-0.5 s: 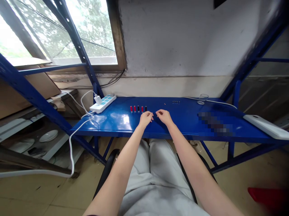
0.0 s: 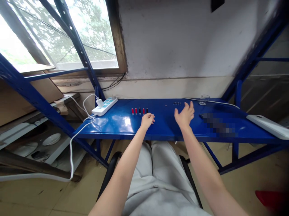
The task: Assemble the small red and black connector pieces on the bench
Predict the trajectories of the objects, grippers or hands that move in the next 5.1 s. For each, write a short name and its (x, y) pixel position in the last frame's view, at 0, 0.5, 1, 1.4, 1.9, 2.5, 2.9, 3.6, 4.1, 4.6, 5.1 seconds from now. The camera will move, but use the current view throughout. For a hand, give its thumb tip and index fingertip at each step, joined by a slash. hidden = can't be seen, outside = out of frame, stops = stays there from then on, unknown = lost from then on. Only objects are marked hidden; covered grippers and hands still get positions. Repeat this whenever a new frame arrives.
black connector sleeve: (147, 110) (147, 110) (147, 110) (147, 112) (149, 111) (153, 113) (155, 113) (155, 114) (155, 114) (153, 114) (151, 113)
left hand: (153, 115)/(155, 118) (145, 111)/(147, 113) (138, 111)/(141, 113) (139, 112)/(141, 113) (146, 109)/(144, 107) (151, 111)/(152, 112) (153, 111)/(154, 111) (154, 111)/(154, 115) (152, 110)/(152, 118) (150, 110)/(151, 117) (148, 109)/(149, 115)
right hand: (177, 110)/(184, 103) (193, 114)/(202, 106) (150, 117)/(150, 113) (147, 115)/(148, 114) (151, 114)/(151, 114) (160, 113)/(157, 113) (160, 111)/(160, 117) (160, 111)/(160, 118) (159, 112)/(159, 118) (158, 113)/(157, 115) (157, 114)/(156, 112)

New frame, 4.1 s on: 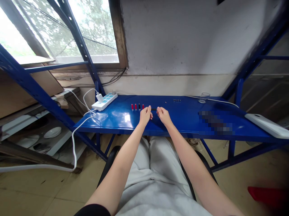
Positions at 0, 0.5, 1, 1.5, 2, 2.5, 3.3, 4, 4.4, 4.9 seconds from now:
black connector sleeve: (154, 109) (152, 109) (150, 108) (148, 108) (152, 110) (153, 108) (162, 104) stops
silver metal plug insert: hidden (155, 109) (154, 108) (156, 105) (153, 106) hidden hidden (166, 102) stops
left hand: (151, 106)/(151, 113) (150, 105)/(150, 113) (147, 105)/(148, 111) (146, 105)/(148, 110) (153, 107)/(153, 111) (151, 106)/(152, 108) (150, 108)/(152, 110) (152, 111)/(153, 113) (146, 112)/(143, 105) (144, 107)/(142, 102)
right hand: (158, 108)/(158, 114) (157, 108)/(156, 111) (156, 109)/(155, 108) (159, 107)/(157, 106) (154, 111)/(154, 112) (154, 111)/(156, 112) (162, 106)/(163, 106) (164, 107)/(165, 107) (165, 108)/(166, 109) (153, 109)/(151, 109)

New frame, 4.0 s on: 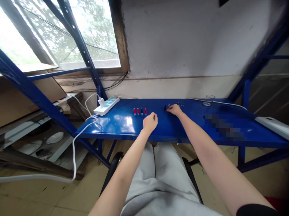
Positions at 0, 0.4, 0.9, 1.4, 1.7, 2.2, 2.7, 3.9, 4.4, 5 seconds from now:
red connector sleeve: (145, 111) (148, 111) (150, 111) (153, 112) (156, 112) (157, 113) (156, 112) (155, 116) (156, 115) (160, 113)
silver metal plug insert: hidden hidden hidden (156, 113) (160, 112) hidden hidden (156, 111) (158, 115) (161, 120)
left hand: (155, 116)/(156, 118) (149, 117)/(146, 109) (147, 112)/(144, 107) (150, 109)/(152, 111) (154, 111)/(156, 112) (154, 112)/(156, 112) (153, 111)/(155, 112) (155, 112)/(156, 115) (155, 113)/(157, 113) (153, 113)/(154, 112)
right hand: (167, 111)/(168, 111) (169, 112)/(170, 114) (157, 113)/(154, 113) (159, 113)/(160, 113) (162, 111)/(162, 117) (161, 112)/(161, 118) (160, 112)/(161, 115) (156, 116)/(156, 117) (155, 118)/(156, 119) (158, 116)/(160, 117)

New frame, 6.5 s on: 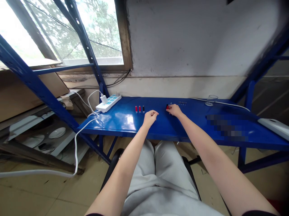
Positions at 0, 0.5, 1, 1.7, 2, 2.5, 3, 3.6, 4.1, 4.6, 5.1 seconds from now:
black connector sleeve: (167, 106) (167, 106) (167, 106) (167, 106) hidden hidden hidden (179, 105) (180, 106) (174, 93) (164, 102)
right hand: (167, 110)/(168, 111) (166, 111)/(168, 111) (169, 112)/(170, 112) (170, 110)/(171, 111) (173, 110)/(173, 111) (172, 110)/(172, 111) (169, 111)/(170, 111) (178, 106)/(181, 105) (182, 109)/(179, 106) (175, 92)/(175, 91) (163, 101)/(166, 99)

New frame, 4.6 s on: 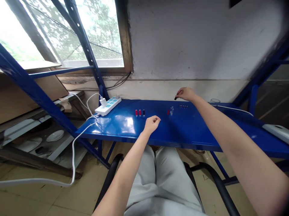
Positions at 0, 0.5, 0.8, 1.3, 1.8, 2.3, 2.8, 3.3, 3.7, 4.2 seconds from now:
black connector sleeve: (176, 98) (166, 107) (166, 109) (167, 110) stops
left hand: (159, 120)/(161, 121) (159, 119)/(161, 121) (159, 119)/(161, 121) (159, 119)/(161, 122) (159, 119)/(161, 121) (159, 119)/(161, 121) (159, 119)/(161, 121) (155, 117)/(154, 113) (150, 116)/(143, 108) (147, 115)/(145, 108)
right hand: (176, 97)/(177, 95) (164, 105)/(167, 103) (165, 108)/(167, 106) (165, 109)/(167, 107) (165, 109)/(167, 107) (165, 109)/(167, 108) (166, 110)/(167, 109) (163, 105)/(165, 104) (165, 106)/(162, 106) (162, 116)/(160, 116)

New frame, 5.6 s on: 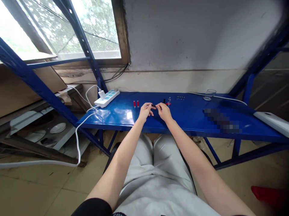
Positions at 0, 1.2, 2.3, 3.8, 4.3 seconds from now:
left hand: (151, 104)/(152, 104) (152, 104)/(152, 104) (149, 102)/(148, 108) (148, 102)/(147, 108) (149, 103)/(149, 110)

